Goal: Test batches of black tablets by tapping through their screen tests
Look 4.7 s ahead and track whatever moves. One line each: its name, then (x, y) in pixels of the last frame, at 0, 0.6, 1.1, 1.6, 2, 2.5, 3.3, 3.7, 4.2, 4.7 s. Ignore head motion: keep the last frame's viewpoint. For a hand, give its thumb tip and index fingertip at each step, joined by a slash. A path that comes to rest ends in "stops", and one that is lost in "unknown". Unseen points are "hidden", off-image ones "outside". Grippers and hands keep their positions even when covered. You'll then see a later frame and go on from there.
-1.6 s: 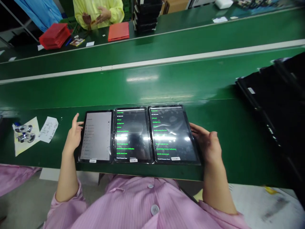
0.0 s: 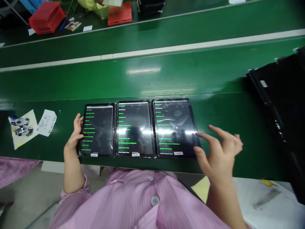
left hand: (83, 133)/(80, 114) (82, 142)/(75, 118) (84, 126)/(79, 109) (83, 110)/(83, 100) (107, 103)/(109, 101) (105, 102)/(105, 106) (106, 101)/(106, 106) (107, 109)/(108, 105) (108, 105)/(108, 106) (107, 105)/(108, 105)
right hand: (193, 145)/(194, 132) (180, 149)/(176, 137) (197, 143)/(186, 133) (185, 144)/(174, 136) (133, 141)/(132, 128) (179, 132)/(177, 121) (157, 112)/(153, 104) (137, 113)/(136, 105) (167, 108)/(164, 103) (165, 112)/(163, 107)

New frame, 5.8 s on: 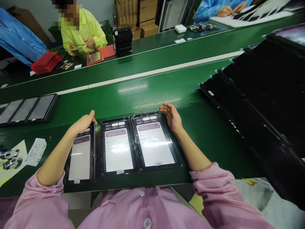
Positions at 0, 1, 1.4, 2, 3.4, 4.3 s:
left hand: (96, 111)/(98, 126) (132, 118)/(131, 114) (126, 119)/(128, 110) (96, 123)/(98, 121) (83, 164)/(85, 148) (95, 133)/(97, 123)
right hand: (173, 107)/(161, 103) (166, 106)/(155, 113) (165, 109)/(155, 109) (173, 107)/(162, 112) (126, 157)/(126, 141) (167, 131)/(167, 123)

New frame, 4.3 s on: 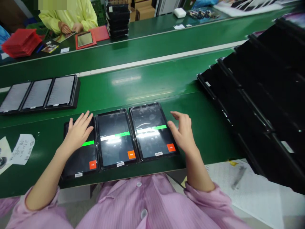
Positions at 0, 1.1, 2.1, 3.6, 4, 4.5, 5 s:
left hand: (91, 126)/(93, 116) (94, 126)/(94, 120) (124, 124)/(130, 112) (105, 172)/(100, 163) (105, 171)/(100, 164) (82, 178)/(76, 178) (69, 180)/(62, 183)
right hand: (167, 121)/(166, 114) (162, 116)/(163, 113) (163, 115)/(163, 112) (141, 162)/(139, 150) (138, 162)/(138, 151) (139, 161)/(141, 151) (111, 178)/(108, 162)

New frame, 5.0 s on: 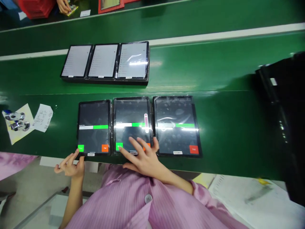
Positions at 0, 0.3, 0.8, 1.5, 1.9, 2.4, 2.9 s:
left hand: (82, 153)/(76, 154) (82, 154)/(76, 154) (83, 153)/(76, 154) (80, 158)/(73, 151) (104, 110)/(107, 105) (110, 105)/(110, 102) (144, 106)/(149, 103)
right hand: (123, 163)/(122, 149) (145, 164)/(146, 153) (196, 144)/(206, 130) (196, 108)/(195, 102) (194, 108)/(193, 105) stops

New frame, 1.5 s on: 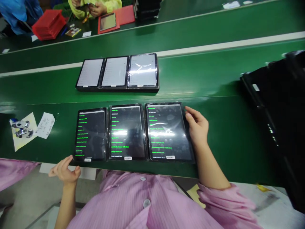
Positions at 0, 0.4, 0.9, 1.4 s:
left hand: (78, 163)/(71, 157) (100, 117)/(103, 112) (107, 112)/(107, 110) (137, 112)/(142, 110)

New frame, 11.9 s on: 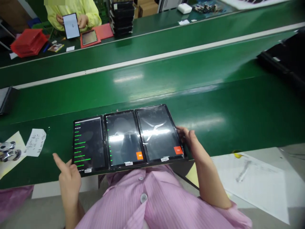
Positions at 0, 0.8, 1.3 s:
left hand: (72, 162)/(55, 153) (123, 148)/(115, 135) (106, 151)/(96, 137)
right hand: (189, 131)/(172, 126) (186, 137)/(183, 126) (187, 134)/(186, 123)

